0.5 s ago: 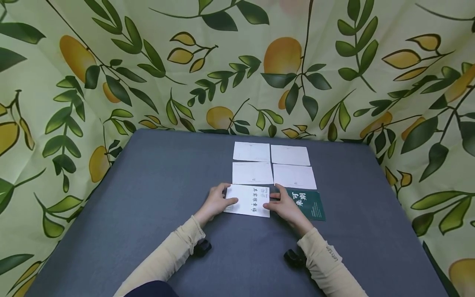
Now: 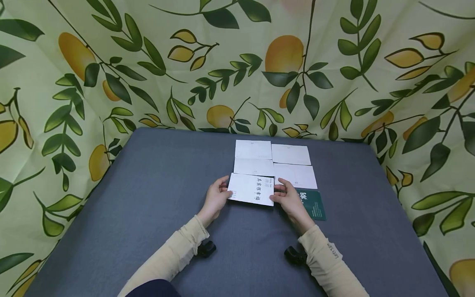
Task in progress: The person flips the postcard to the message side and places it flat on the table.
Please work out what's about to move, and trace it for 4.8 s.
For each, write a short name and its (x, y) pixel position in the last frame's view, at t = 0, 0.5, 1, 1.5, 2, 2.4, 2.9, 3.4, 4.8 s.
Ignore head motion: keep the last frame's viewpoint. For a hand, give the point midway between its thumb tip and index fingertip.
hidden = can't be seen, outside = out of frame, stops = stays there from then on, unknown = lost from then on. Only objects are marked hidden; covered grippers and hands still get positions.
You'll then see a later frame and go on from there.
left hand: (232, 187) (233, 184) (233, 186) (234, 183) (235, 182) (237, 185) (237, 193) (237, 193) (255, 188)
right hand: (278, 189) (278, 185) (279, 184) (281, 183) (279, 183) (274, 188) (271, 194) (271, 195) (292, 189)

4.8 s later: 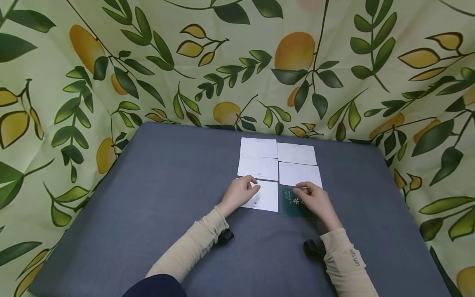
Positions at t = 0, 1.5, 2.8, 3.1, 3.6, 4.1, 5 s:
green postcard with white back: (305, 203) (304, 200) (304, 192) (304, 190) (305, 187) (307, 189) (308, 200)
left hand: (260, 187) (289, 197) (283, 190) (284, 189) (283, 184) (284, 185) (290, 197)
right hand: (298, 189) (332, 202) (336, 190) (336, 189) (335, 187) (339, 188) (332, 200)

